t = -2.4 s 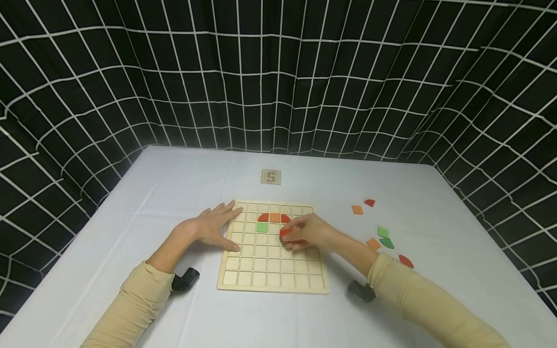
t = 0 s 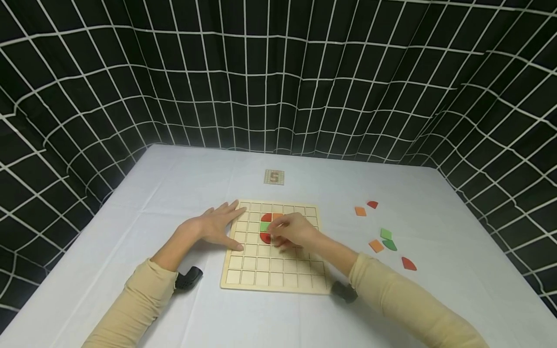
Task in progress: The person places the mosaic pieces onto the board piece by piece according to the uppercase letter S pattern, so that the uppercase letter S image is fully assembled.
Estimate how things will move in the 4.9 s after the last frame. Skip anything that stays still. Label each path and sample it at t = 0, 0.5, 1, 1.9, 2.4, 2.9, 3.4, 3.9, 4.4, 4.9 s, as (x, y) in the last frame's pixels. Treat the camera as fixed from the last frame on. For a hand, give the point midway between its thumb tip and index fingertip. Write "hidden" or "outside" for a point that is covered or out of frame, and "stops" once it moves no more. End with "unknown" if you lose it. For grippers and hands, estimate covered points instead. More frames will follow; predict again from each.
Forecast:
orange square mosaic piece: (376, 246) (376, 246) (376, 246) (376, 246) (376, 246) (376, 246) (383, 254) (377, 244) (347, 238) (322, 233)
right hand: (273, 233) (305, 212) (345, 205) (380, 222) (386, 229) (385, 243) (382, 251) (375, 242) (347, 235) (324, 232)

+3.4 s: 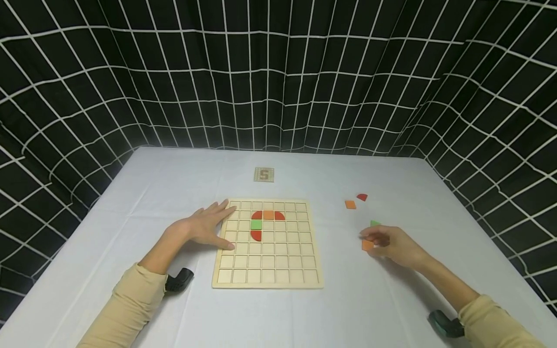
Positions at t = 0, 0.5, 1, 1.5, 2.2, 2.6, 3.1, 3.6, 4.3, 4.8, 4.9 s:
orange square mosaic piece: (368, 246) (363, 236) (334, 231) (310, 228) (282, 230) (274, 233) (270, 235) stops
right hand: (371, 243) (364, 234) (336, 229) (313, 227) (285, 229) (277, 232) (273, 233) (273, 234) (293, 216) (333, 201) (343, 199)

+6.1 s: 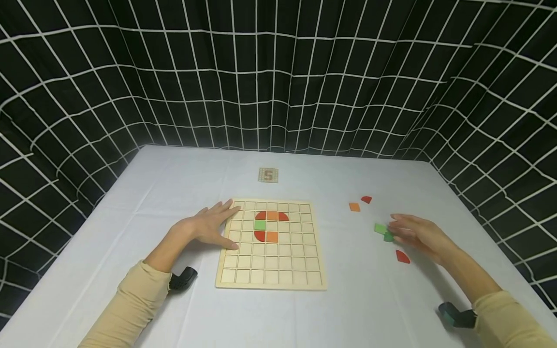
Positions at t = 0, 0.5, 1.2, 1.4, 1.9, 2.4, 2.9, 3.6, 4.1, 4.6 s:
dark green quarter-circle mosaic piece: (388, 237) (388, 237) (388, 234) (384, 231) (358, 227) (335, 226) (317, 228) (296, 232) (285, 234) (284, 237)
right hand: (400, 219) (394, 232) (390, 235) (386, 230) (362, 226) (339, 225) (324, 228) (302, 233) (291, 234) (289, 236)

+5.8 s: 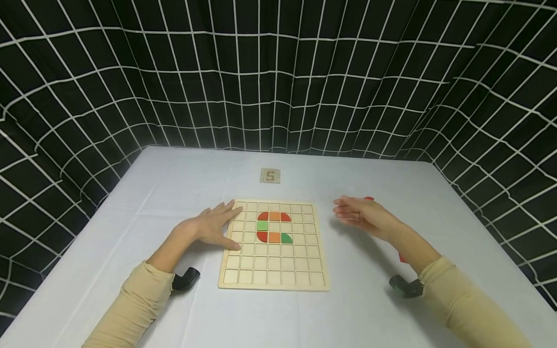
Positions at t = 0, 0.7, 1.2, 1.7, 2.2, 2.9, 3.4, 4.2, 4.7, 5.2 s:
light green square mosaic piece: (382, 229) (382, 229) (382, 229) (382, 230) (384, 229) (364, 229) (340, 232) (307, 243) (294, 248) (290, 248)
right hand: (343, 202) (385, 200) (390, 215) (386, 227) (385, 228) (365, 225) (343, 232) (311, 243) (299, 247) (297, 247)

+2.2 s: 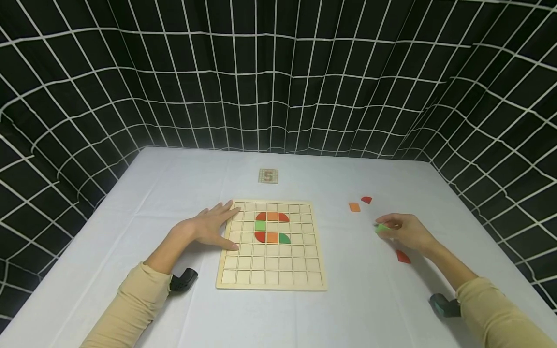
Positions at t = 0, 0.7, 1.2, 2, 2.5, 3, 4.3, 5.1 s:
light green square mosaic piece: (382, 228) (361, 229) (337, 232) (305, 243) (292, 248) (288, 248) stops
right hand: (383, 228) (363, 225) (341, 231) (309, 242) (297, 247) (295, 247) (304, 234) (364, 219)

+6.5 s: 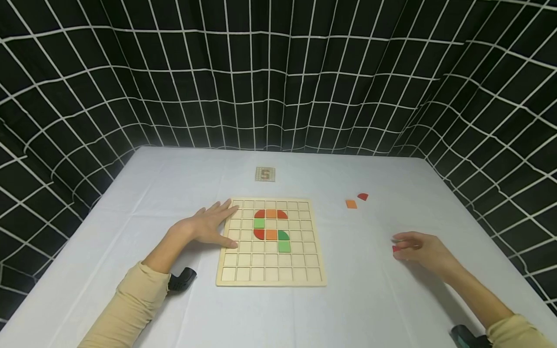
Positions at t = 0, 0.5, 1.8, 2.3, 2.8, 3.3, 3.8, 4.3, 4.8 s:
red quarter-circle mosaic piece: (397, 250) (401, 248) (346, 244) (320, 246) (301, 250) (291, 255) (288, 257) stops
right hand: (400, 247) (399, 249) (349, 243) (323, 246) (304, 250) (294, 254) (294, 254) (291, 256) (302, 236)

